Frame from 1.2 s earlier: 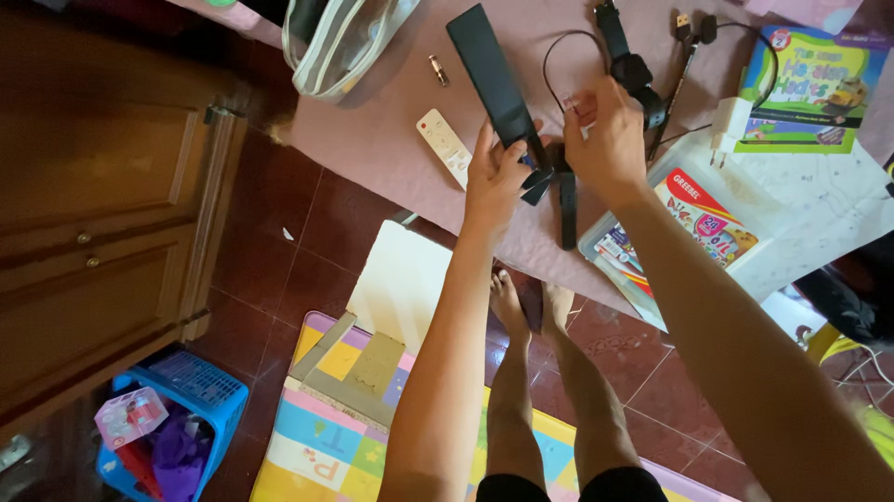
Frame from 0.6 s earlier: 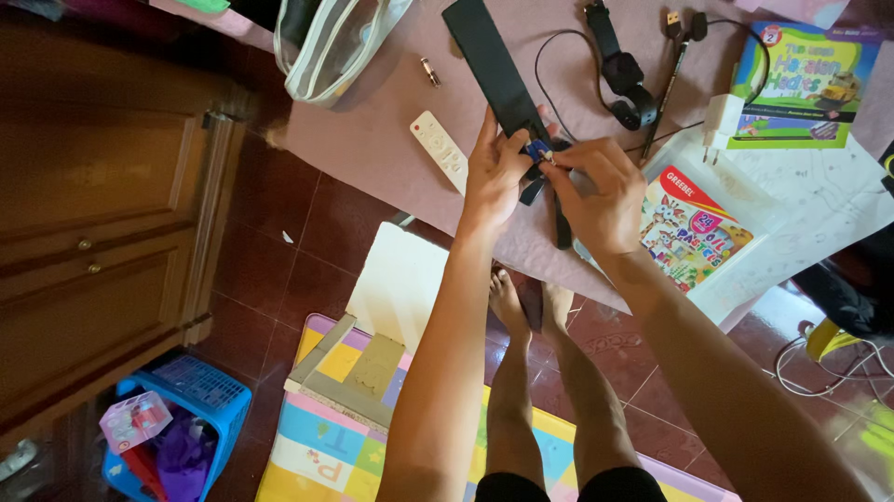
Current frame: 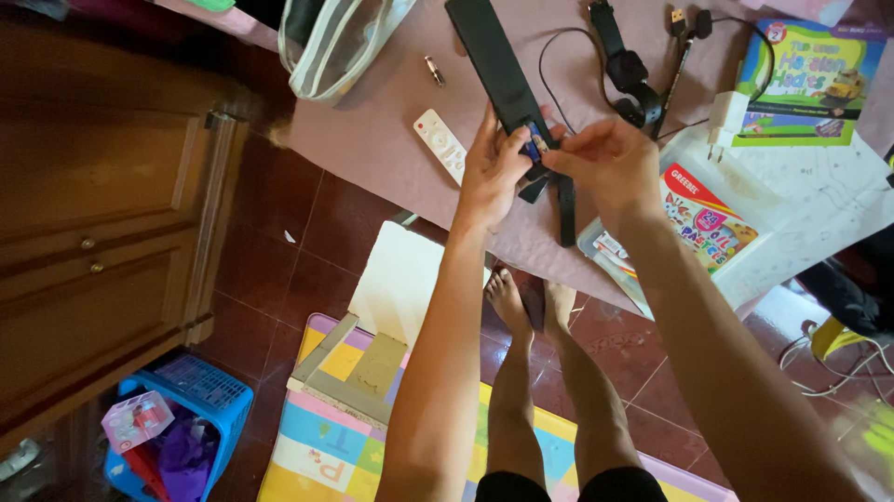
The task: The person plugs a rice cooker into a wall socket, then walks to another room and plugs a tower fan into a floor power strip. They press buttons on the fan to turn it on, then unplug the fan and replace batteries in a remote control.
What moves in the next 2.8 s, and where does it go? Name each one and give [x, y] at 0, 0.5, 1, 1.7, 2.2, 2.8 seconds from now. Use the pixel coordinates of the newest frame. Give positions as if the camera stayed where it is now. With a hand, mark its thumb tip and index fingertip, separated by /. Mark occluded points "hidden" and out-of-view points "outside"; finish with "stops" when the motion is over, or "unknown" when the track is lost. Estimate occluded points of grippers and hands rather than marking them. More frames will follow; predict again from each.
black TV remote control: [501, 81] [523, 81] [528, 70] [659, 155] hidden hidden
left hand: [528, 136]/[512, 87] [538, 142]/[533, 92] [548, 147]/[532, 86] [653, 253]/[637, 178] unknown
right hand: [552, 158]/[570, 142] [565, 163]/[584, 151] [566, 160]/[579, 166] [651, 167]/[660, 144] unknown

